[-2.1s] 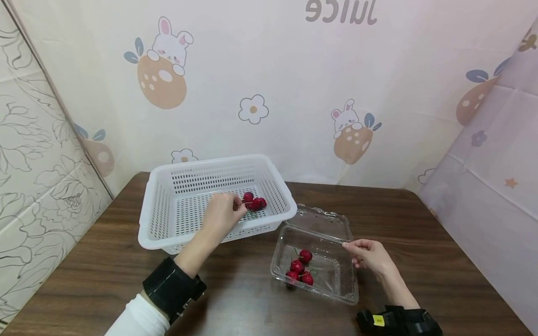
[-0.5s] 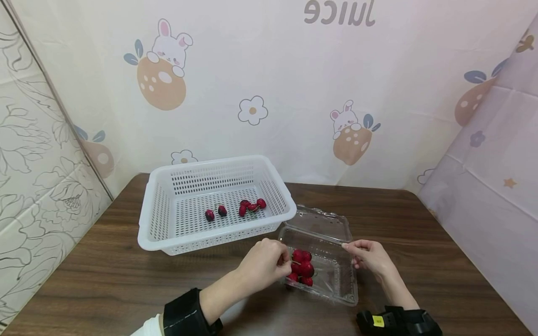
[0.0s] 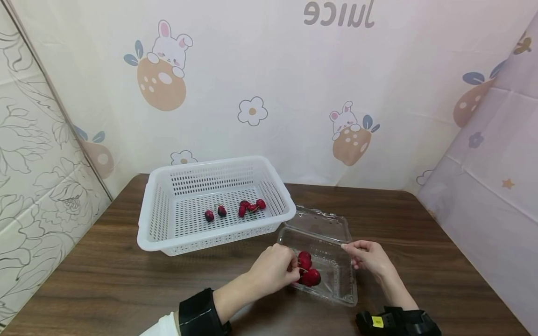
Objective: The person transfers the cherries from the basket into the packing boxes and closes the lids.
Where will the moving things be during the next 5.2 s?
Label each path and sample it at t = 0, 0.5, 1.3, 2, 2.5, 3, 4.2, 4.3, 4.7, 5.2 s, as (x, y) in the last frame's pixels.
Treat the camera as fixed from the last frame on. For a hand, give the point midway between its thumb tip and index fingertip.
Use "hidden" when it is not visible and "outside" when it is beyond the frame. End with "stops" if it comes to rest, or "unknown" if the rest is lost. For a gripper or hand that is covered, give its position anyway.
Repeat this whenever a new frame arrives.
pair of red cherries: (309, 272) (314, 275) (320, 277) (315, 278) stops
left hand: (302, 274) (307, 277) (313, 281) (310, 273) (302, 255) (291, 236) (266, 209) stops

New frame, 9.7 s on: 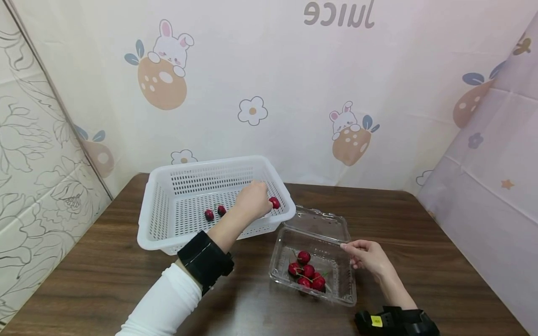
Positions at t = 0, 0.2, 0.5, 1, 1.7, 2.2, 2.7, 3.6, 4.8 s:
pair of red cherries: (274, 203) (278, 204) (287, 209) (298, 220) (312, 242) (319, 251) (323, 257) (322, 262) (316, 259)
left hand: (274, 203) (277, 204) (285, 209) (294, 222) (306, 247) (314, 260) (322, 267) (320, 275) (314, 264)

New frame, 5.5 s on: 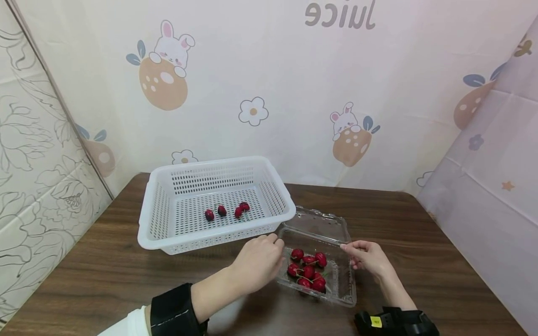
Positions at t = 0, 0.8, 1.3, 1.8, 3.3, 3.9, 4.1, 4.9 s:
left hand: (289, 258) (264, 240) (257, 222) (251, 214) stops

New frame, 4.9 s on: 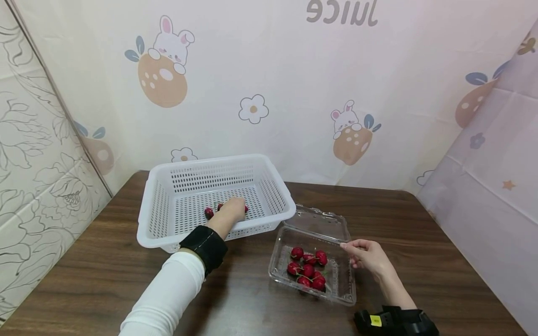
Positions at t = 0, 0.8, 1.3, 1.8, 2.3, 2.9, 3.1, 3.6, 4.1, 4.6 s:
pair of red cherries: (245, 209) (245, 203) (245, 199) (246, 193) (253, 192) (272, 202) (281, 211) (298, 227) (300, 238) (299, 245)
left hand: (250, 215) (251, 209) (252, 205) (256, 194) (263, 191) (284, 201) (293, 209) (310, 228) (311, 239) (309, 244)

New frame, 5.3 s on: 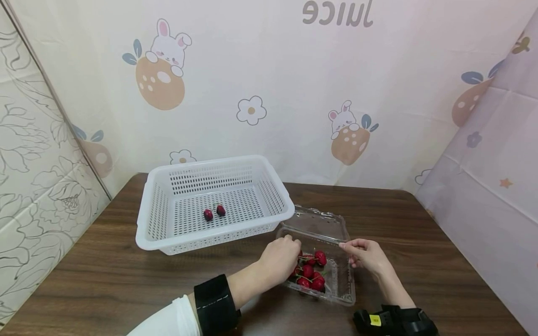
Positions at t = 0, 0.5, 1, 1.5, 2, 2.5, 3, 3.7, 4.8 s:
left hand: (303, 257) (302, 260) (302, 262) (306, 256) (299, 250) (284, 244) (264, 234) (244, 221) (216, 212)

